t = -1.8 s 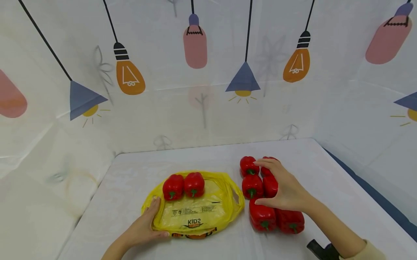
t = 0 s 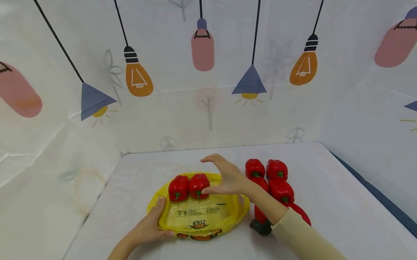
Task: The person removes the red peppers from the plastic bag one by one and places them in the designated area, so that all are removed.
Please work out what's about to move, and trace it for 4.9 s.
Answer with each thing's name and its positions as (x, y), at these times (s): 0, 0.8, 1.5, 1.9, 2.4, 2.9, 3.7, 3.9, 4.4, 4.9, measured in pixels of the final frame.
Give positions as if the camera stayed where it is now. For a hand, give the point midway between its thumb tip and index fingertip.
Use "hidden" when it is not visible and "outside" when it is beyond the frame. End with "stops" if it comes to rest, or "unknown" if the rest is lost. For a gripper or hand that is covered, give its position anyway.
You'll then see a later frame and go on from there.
red bell pepper: (199, 186) (199, 186) (199, 186) (199, 189) (199, 189) (199, 186) (200, 178) (204, 177) (212, 178) (221, 175)
right hand: (201, 178) (189, 169) (193, 173) (191, 182) (189, 188) (189, 186) (194, 181) (199, 180) (206, 180) (215, 177)

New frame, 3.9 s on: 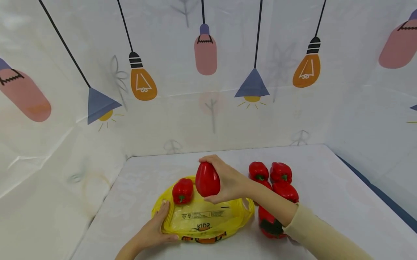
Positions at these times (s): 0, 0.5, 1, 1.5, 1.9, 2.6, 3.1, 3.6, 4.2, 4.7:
red bell pepper: (207, 179) (215, 179) (224, 177) (235, 174) (245, 172) (267, 169) (280, 167) (288, 166) (305, 167) (306, 180)
right hand: (202, 182) (209, 182) (218, 180) (230, 177) (239, 174) (262, 170) (276, 169) (286, 166) (304, 169) (303, 183)

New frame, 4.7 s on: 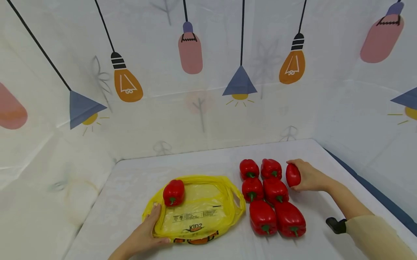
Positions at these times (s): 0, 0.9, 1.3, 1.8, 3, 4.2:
right hand: (293, 178) (290, 183) (290, 180) (278, 167) (223, 175) (191, 181)

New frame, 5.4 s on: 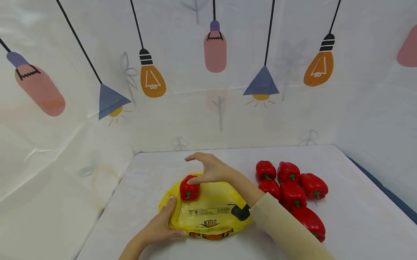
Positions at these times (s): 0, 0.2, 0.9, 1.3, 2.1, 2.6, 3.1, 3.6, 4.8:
red bell pepper: (190, 188) (190, 188) (189, 189) (190, 188) (186, 176) (191, 174) (203, 172) (224, 171) (269, 172)
right hand: (186, 173) (184, 173) (184, 185) (184, 185) (182, 176) (186, 175) (197, 175) (219, 174) (266, 173)

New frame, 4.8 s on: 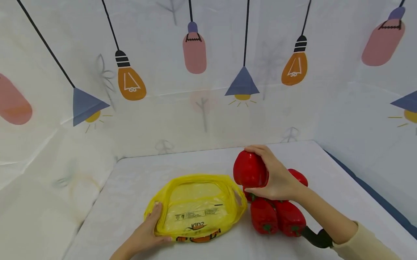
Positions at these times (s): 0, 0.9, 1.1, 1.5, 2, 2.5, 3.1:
red bell pepper: (250, 170) (279, 172) (287, 174) (302, 179) (314, 199) (309, 207) (308, 206)
right hand: (247, 171) (278, 174) (286, 176) (301, 183) (312, 203) (308, 212) (306, 210)

